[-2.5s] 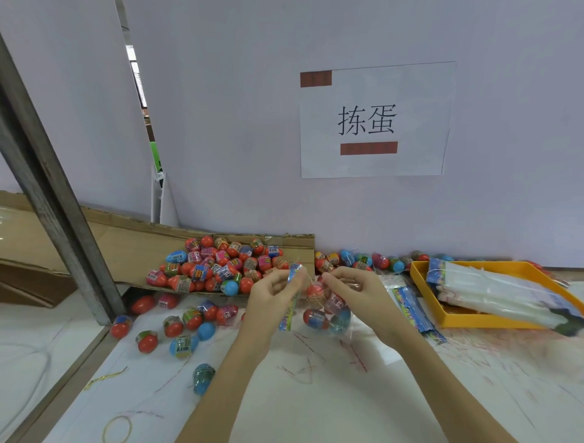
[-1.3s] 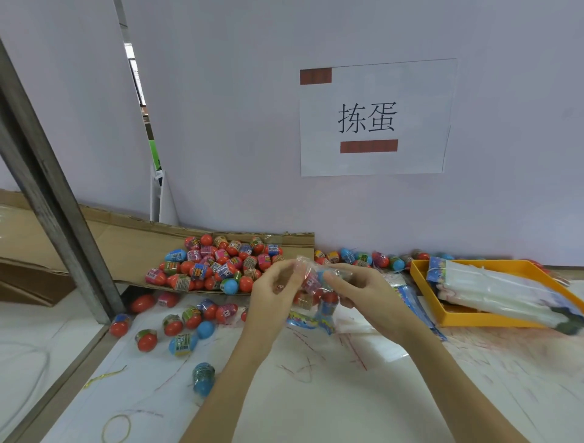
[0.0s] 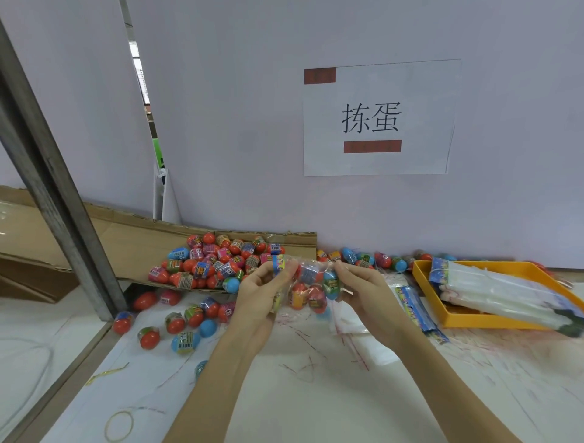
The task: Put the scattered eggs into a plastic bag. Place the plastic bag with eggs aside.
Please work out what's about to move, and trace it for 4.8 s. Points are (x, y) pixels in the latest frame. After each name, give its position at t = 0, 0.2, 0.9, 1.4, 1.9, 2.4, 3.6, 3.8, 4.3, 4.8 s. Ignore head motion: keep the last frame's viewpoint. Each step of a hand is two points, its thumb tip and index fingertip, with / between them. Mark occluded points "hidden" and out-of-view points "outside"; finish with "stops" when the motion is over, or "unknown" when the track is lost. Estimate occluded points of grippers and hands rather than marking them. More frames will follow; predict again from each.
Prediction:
clear plastic bag filled with toy eggs: (308, 285) (311, 282) (296, 280) (335, 257) hidden hidden hidden hidden hidden hidden
clear plastic bag with blue header: hidden hidden hidden (370, 309) (367, 304) (353, 274) (314, 295) (308, 297) (303, 282) (307, 274)
left hand: (295, 263)/(295, 262) (287, 257)/(288, 263) (270, 254)/(269, 265) (257, 254)/(267, 261) (315, 293)/(313, 294) (329, 288)/(306, 249) (302, 268)/(308, 271) (314, 278)/(312, 276) (314, 280)/(300, 263) (314, 279)/(297, 257)
right hand: (336, 263)/(318, 266) (343, 254)/(322, 257) (312, 296)/(300, 282) (368, 240)/(345, 244) (332, 314)/(338, 291) (360, 250)/(341, 250) (354, 260)/(345, 250) (340, 266)/(328, 255) (334, 268)/(336, 266) (330, 266)/(321, 265)

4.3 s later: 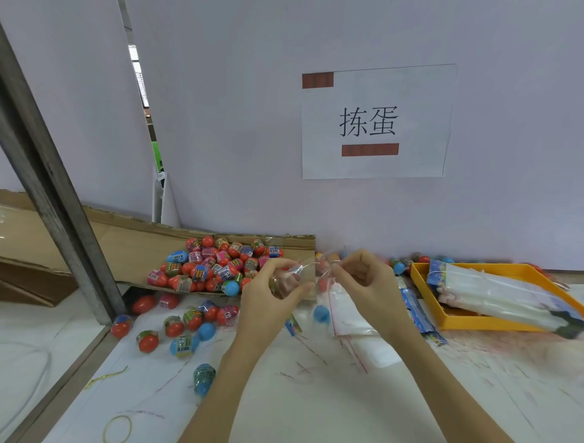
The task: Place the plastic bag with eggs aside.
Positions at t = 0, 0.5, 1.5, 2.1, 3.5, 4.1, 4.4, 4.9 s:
clear plastic bag with blue header: (301, 285) (306, 277) (311, 278) (309, 300) (302, 301) (299, 307) (300, 311) (265, 287)
red toy egg with pink wrapper: hidden hidden hidden hidden (328, 255) (308, 280) (292, 299) hidden
left hand: (312, 282)/(299, 266) (313, 282)/(295, 259) (306, 277)/(301, 269) (306, 300)/(313, 280) (320, 301)/(312, 281) (316, 290)/(313, 272) (312, 296)/(312, 282) (256, 259)/(259, 268)
right hand: (332, 270)/(335, 268) (328, 268)/(320, 268) (332, 269)/(313, 265) (303, 296)/(291, 302) (330, 260)/(335, 247) (313, 279)/(306, 265) (307, 283)/(294, 290) (304, 289)/(295, 283)

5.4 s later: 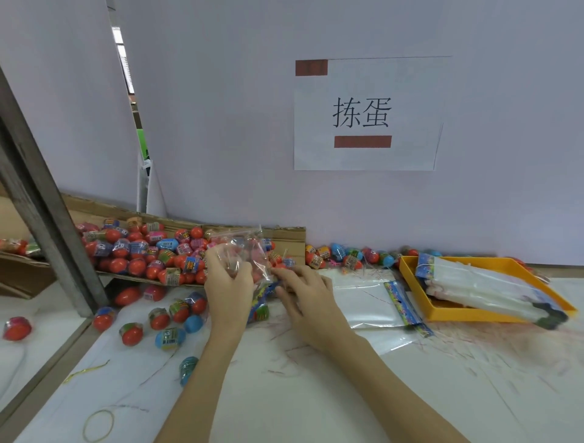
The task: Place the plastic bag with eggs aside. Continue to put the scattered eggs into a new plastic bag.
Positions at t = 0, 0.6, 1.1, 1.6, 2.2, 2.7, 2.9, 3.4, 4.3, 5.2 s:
clear plastic bag with blue header: (250, 269) (293, 269) (299, 274) (304, 276) (301, 282) (303, 287) (303, 282) (301, 284) (279, 275) (301, 273)
red toy egg with printed wrapper: hidden (325, 240) (323, 247) (310, 260) (304, 283) (302, 290) hidden hidden hidden hidden
left hand: (244, 263)/(236, 247) (307, 276)/(297, 245) (302, 280)/(306, 248) (301, 267)/(308, 244) (293, 270)/(299, 256) (293, 262)/(297, 257) (310, 276)/(301, 253) (317, 284)/(305, 249) (288, 262)/(281, 250) (308, 279)/(299, 259)
right hand: (279, 286)/(274, 269) (319, 249)/(338, 217) (321, 252)/(318, 237) (322, 257)/(307, 248) (304, 271)/(301, 265) (306, 271)/(308, 272) (316, 263)/(318, 263) (319, 262)/(322, 261) (355, 259)/(363, 232) (359, 241)/(367, 235)

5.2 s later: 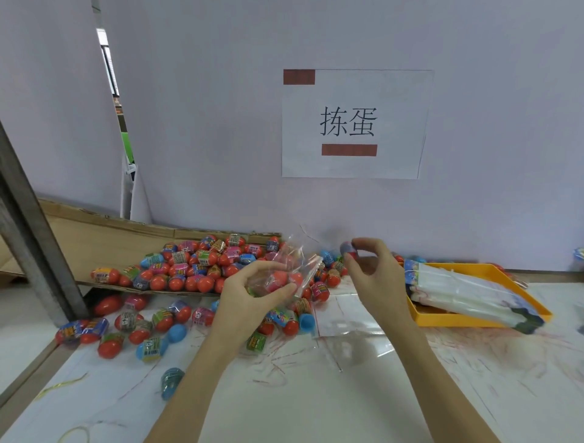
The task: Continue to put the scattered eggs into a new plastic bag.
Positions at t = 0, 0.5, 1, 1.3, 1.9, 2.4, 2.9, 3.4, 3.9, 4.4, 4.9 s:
clear plastic bag with blue header: (287, 280) (288, 284) (288, 290) (273, 278) (271, 282) (286, 279) (283, 284) (287, 285) (290, 287) (293, 288) (291, 297)
red toy egg with blue wrapper: (349, 251) (301, 269) (284, 286) (262, 271) (252, 270) (271, 273) (273, 276) hidden hidden hidden hidden
red toy egg with orange wrapper: hidden hidden hidden hidden hidden (326, 255) (305, 262) (308, 253) (308, 252) (309, 250) (306, 255)
red toy egg with blue and white wrapper: hidden hidden hidden hidden hidden hidden (326, 273) (326, 259) (328, 260) (329, 260) (333, 270)
left hand: (294, 286)/(286, 266) (302, 289)/(290, 266) (299, 290)/(290, 270) (277, 270)/(269, 262) (263, 261)/(262, 255) (287, 277)/(279, 260) (288, 277)/(279, 258) (291, 280)/(286, 260) (288, 276)/(288, 258) (287, 276)/(289, 256) (286, 276)/(290, 254)
right hand: (345, 248)/(354, 242) (309, 266)/(309, 256) (298, 272)/(292, 266) (316, 263)/(308, 259) (290, 309)/(291, 297) (312, 264)/(326, 250) (298, 271)/(306, 254) (307, 263)/(314, 247) stops

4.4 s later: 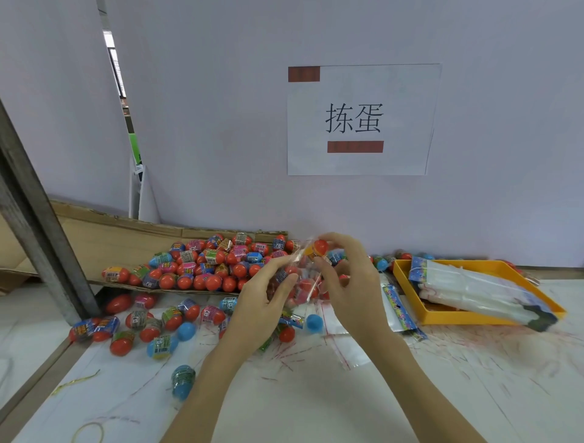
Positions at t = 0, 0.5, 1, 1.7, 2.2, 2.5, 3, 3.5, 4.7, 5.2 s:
clear plastic bag with blue header: (300, 286) (298, 295) (289, 294) (290, 296) (296, 309) (294, 308) (299, 316) (300, 320) stops
red toy egg with orange wrapper: (316, 248) (313, 253) (303, 268) (308, 285) (312, 297) (307, 293) hidden hidden hidden hidden
red toy egg with blue and white wrapper: (337, 258) (340, 268) (328, 285) (309, 293) (296, 299) (288, 303) hidden hidden hidden hidden
left hand: (295, 275)/(297, 254) (294, 274)/(297, 252) (291, 269)/(284, 252) (297, 273)/(292, 260) (287, 267)/(287, 263) (277, 272)/(281, 274) (292, 274)/(296, 275) (286, 273)/(299, 273) (289, 276)/(301, 273) (291, 276)/(302, 274)
right hand: (317, 258)/(321, 240) (317, 261)/(318, 243) (300, 283)/(299, 257) (306, 270)/(307, 273) (307, 273)/(304, 272) (313, 272)/(311, 269) (303, 272)/(300, 260) (301, 274)/(294, 263) (302, 278)/(303, 273) (302, 279)/(301, 273)

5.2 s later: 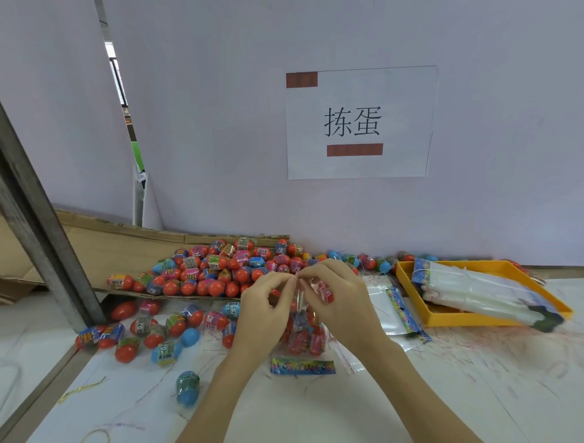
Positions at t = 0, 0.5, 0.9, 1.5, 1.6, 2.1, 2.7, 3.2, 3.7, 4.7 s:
clear plastic bag with blue header: (304, 327) (302, 328) (272, 307) (277, 310) (278, 310) (286, 307) (309, 308) (305, 312) stops
red toy egg with orange wrapper: hidden hidden (278, 295) (285, 303) (287, 303) (298, 298) (315, 298) (313, 302) (315, 302) (311, 297)
red toy egg with blue and white wrapper: hidden hidden hidden hidden hidden (281, 304) (300, 308) (295, 307) hidden hidden
left hand: (292, 280)/(304, 278) (295, 282)/(303, 281) (242, 263)/(252, 266) (256, 264)/(265, 263) (258, 265)/(266, 262) (264, 265)/(274, 263) (283, 282)/(283, 278) (276, 286)/(277, 280) (274, 289)/(281, 279) (279, 288)/(279, 277)
right hand: (304, 283)/(303, 277) (311, 286)/(315, 282) (366, 265)/(369, 264) (339, 271)/(336, 267) (344, 272)/(334, 265) (309, 278)/(306, 275) (325, 271)/(322, 269) (329, 281)/(324, 274) (334, 282)/(327, 279) (325, 280)/(325, 269)

